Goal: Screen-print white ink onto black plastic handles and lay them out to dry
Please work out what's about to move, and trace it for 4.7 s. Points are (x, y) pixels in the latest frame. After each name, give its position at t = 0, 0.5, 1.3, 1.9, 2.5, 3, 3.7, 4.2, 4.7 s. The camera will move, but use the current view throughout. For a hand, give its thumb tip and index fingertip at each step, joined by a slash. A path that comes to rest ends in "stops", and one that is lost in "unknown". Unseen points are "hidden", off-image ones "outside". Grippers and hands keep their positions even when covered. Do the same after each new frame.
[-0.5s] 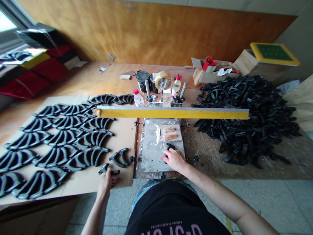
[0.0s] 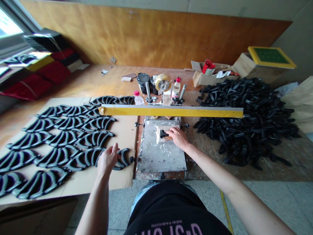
screen printing frame with green mesh: (169, 111) (168, 135) (165, 145) (165, 145) (167, 113) (167, 113) (167, 113) (168, 128) (165, 144)
small ink squeegee: (167, 99) (167, 99) (164, 130) (164, 108) (166, 103) stops
black plastic handle: (164, 134) hidden hidden hidden (158, 137) (106, 175) (105, 174) stops
left hand: (118, 144)/(120, 150) (128, 124)/(138, 126) (144, 146)/(143, 142) (135, 138)/(139, 135) (156, 140)/(161, 143) (111, 171)/(115, 178) (127, 115)/(132, 119) (126, 121)/(136, 121) (133, 135)/(140, 136)
right hand: (169, 135)/(166, 133) (187, 118)/(184, 118) (167, 133)/(166, 135) (168, 110)/(165, 100) (162, 143)/(162, 142) (199, 129)/(196, 129) (174, 134)/(170, 134) (168, 137)/(166, 134) unknown

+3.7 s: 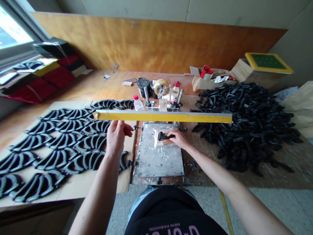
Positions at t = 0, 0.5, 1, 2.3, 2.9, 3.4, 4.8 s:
screen printing frame with green mesh: (163, 116) (163, 132) (161, 148) (161, 148) (158, 121) stops
small ink squeegee: (163, 104) (163, 104) (163, 104) (163, 114) (164, 106) stops
black plastic handle: (124, 159) (124, 159) (124, 159) (124, 159) (124, 159) (121, 159) (117, 142)
black plastic handle: (115, 163) (115, 163) (115, 163) (115, 163) (115, 163) (115, 163) (105, 147)
black plastic handle: (107, 168) (107, 168) (107, 168) (107, 168) (107, 168) (107, 168) (98, 153)
black plastic handle: (101, 177) (100, 176) (100, 176) (100, 176) (100, 176) (100, 176) (89, 160)
black plastic handle: (164, 137) hidden hidden hidden (163, 136) (97, 188) (90, 166)
left hand: (124, 119)/(130, 123) (123, 125)/(133, 124) (130, 139)/(138, 139) (134, 144)/(137, 140) (138, 132)/(144, 132) (98, 184)/(111, 187) (96, 177)/(106, 176)
right hand: (171, 138)/(168, 137) (165, 141)/(164, 137) unknown

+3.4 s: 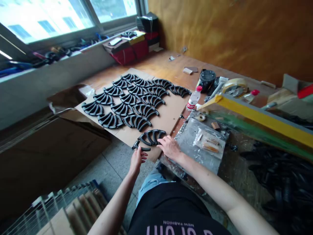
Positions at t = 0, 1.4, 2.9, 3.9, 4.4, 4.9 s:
black plastic handle: (161, 136) (161, 119) hidden hidden hidden hidden
black plastic handle: (155, 136) (154, 119) hidden hidden hidden hidden
black plastic handle: (149, 138) (148, 121) hidden hidden hidden hidden
black plastic handle: (143, 140) (143, 123) hidden hidden hidden hidden
black plastic handle: (140, 147) (141, 128) hidden hidden hidden hidden
left hand: (142, 145)/(147, 153) (142, 138)/(146, 142) unknown
right hand: (157, 147)/(158, 143) (148, 132)/(150, 126) (208, 142)/(208, 139) outside (285, 210)/(296, 221) (270, 185)/(285, 183)

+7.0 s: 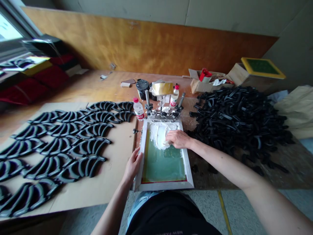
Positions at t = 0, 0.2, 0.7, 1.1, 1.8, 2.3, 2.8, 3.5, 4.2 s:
screen printing frame with green mesh: (164, 153) (164, 153) (166, 147) (167, 124) (167, 124) (167, 124) (168, 123) (165, 154) (164, 153)
small ink squeegee: (167, 138) (164, 140) (167, 113) (167, 113) (167, 113) (167, 113) (167, 113) (167, 113) (164, 140)
black plastic handle: hidden hidden hidden (164, 140) (147, 147) (127, 155) stops
black plastic handle: hidden hidden hidden hidden (196, 139) (181, 136) (165, 140) hidden hidden
left hand: (142, 153)/(141, 148) (143, 152)/(141, 148) (130, 136)/(138, 135) (149, 137)/(153, 137) unknown
right hand: (168, 142)/(167, 144) (166, 142)/(164, 144) (179, 110)/(179, 103) (167, 144)/(167, 141) (197, 143)/(196, 138) (184, 137)/(178, 135) (170, 143)/(167, 138) (186, 124)/(184, 119) (167, 142)/(167, 145)

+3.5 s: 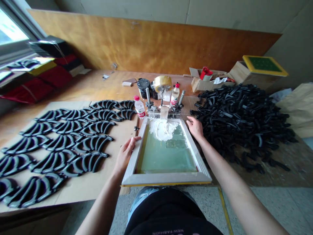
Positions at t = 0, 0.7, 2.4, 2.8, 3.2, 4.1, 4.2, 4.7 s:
screen printing frame with green mesh: (165, 149) (164, 149) (165, 119) (165, 119) (165, 119) (165, 149) stops
small ink squeegee: (164, 113) (164, 135) (166, 107) (166, 107) (166, 107) (165, 124) (164, 128) (165, 139)
black plastic handle: hidden hidden hidden (194, 131) (170, 135) hidden hidden hidden
left hand: (136, 139)/(141, 139) (143, 147)/(141, 143) unknown
right hand: (186, 121)/(185, 116) (168, 138)/(167, 141) (177, 137)/(178, 138) (191, 136)/(192, 131) (172, 138)/(169, 136) (165, 126)/(164, 125) (166, 131)/(164, 131) (167, 140)/(165, 141)

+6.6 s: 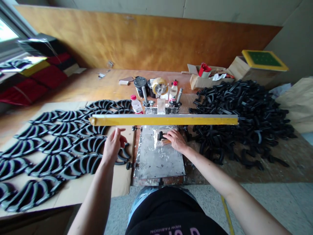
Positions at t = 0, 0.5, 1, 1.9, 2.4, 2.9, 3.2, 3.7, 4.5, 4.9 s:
screen printing frame with green mesh: (164, 119) (163, 149) (163, 149) (165, 142) (162, 119) (162, 119) (162, 119) (163, 133) (163, 149) (163, 150)
small ink squeegee: (161, 106) (161, 106) (161, 132) (163, 107) (163, 107) (163, 107) (163, 107) (163, 107) (161, 135) (161, 133)
black plastic handle: (163, 136) hidden hidden hidden (159, 138) (109, 173) (112, 166) (111, 167) (109, 169) (109, 169)
black plastic handle: hidden hidden hidden hidden hidden (194, 135) (176, 134) hidden hidden hidden
left hand: (120, 131)/(125, 134) (133, 141)/(138, 139) (141, 149)/(139, 144) (129, 132)/(135, 131) (153, 141)/(157, 144) (111, 171)/(119, 175) (120, 157)/(118, 166) unknown
right hand: (169, 139)/(163, 137) (182, 122)/(182, 118) (165, 132)/(163, 133) (175, 107)/(174, 102) (162, 144)/(162, 143) (197, 139)/(192, 137) (178, 138)/(176, 134) unknown

